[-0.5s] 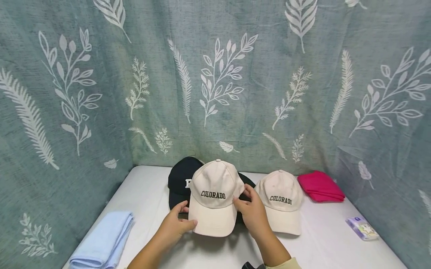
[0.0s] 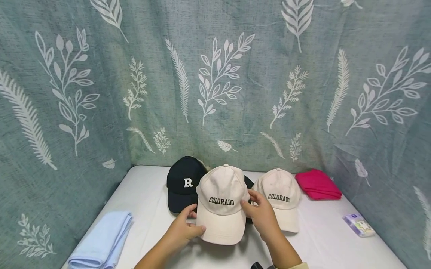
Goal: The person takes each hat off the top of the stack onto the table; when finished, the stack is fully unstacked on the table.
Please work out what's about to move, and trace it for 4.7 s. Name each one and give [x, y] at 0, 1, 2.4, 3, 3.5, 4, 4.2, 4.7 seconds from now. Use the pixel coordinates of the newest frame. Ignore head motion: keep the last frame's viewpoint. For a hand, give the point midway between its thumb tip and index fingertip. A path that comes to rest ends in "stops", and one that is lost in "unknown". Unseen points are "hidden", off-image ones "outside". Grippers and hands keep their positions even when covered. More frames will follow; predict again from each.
cream COLORADO cap: [222, 203] [246, 213] [286, 229] [288, 233] [294, 238] [296, 241] stops
left hand: [207, 213] [228, 222] [265, 240] [269, 243] [272, 246] [275, 257] [275, 256] [272, 251]
right hand: [248, 193] [269, 200] [309, 220] [311, 228] [317, 234] [321, 237] [322, 233] [325, 232]

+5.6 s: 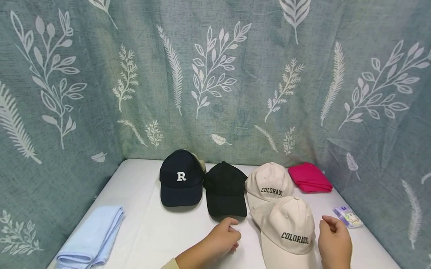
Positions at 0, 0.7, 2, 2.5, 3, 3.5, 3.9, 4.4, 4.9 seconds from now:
left hand: [243, 226] [218, 216] [181, 196] [171, 196] stops
right hand: [325, 214] [296, 204] [235, 189] [225, 187] [215, 183] [206, 180] [204, 181] stops

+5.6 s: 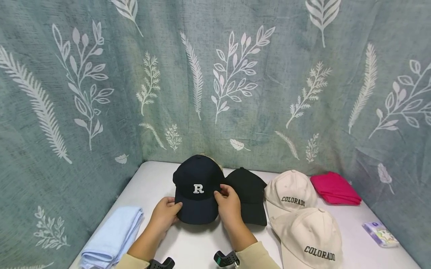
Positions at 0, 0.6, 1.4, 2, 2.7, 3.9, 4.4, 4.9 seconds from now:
navy cap with white R: [198, 190] [202, 192] [211, 199] [224, 207] [236, 217] [246, 229] [249, 232] [249, 232]
left hand: [187, 199] [192, 197] [201, 203] [210, 212] [219, 225] [224, 225] stops
right hand: [222, 186] [228, 187] [239, 190] [249, 197] [259, 206] [269, 217] [273, 216] [275, 214]

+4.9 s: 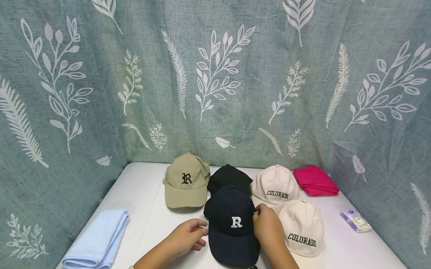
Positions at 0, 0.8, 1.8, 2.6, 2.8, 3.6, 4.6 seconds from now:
navy cap with white R: [232, 225] [214, 215] stops
khaki cap with black gothic R: [186, 181] [186, 181] [186, 181] [186, 181] [186, 181] [175, 177] [177, 178]
left hand: [212, 225] [183, 204] [172, 196] [168, 195] stops
right hand: [260, 208] [256, 197] [221, 175] [206, 170] [205, 171] [202, 175] [200, 182]

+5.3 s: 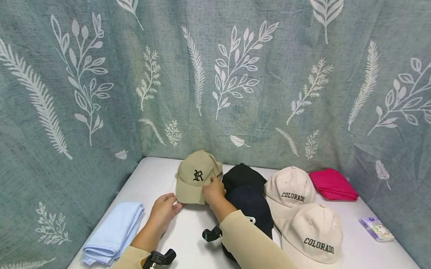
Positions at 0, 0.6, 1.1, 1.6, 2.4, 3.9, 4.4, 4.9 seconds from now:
khaki cap with black gothic R: [197, 177] [196, 179] [194, 180] [192, 183] [186, 199] [190, 230] stops
left hand: [181, 193] [181, 196] [181, 196] [181, 198] [177, 208] [173, 236] [173, 236] [169, 227]
right hand: [213, 180] [213, 181] [211, 181] [210, 183] [210, 195] [214, 228] [216, 228] [218, 218]

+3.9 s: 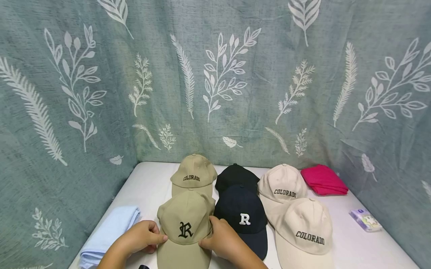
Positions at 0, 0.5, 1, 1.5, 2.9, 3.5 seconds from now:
left hand: [169, 236] [169, 236] [164, 227] [164, 196] [187, 177] unknown
right hand: [209, 226] [210, 226] [212, 217] [213, 185] [202, 177] unknown

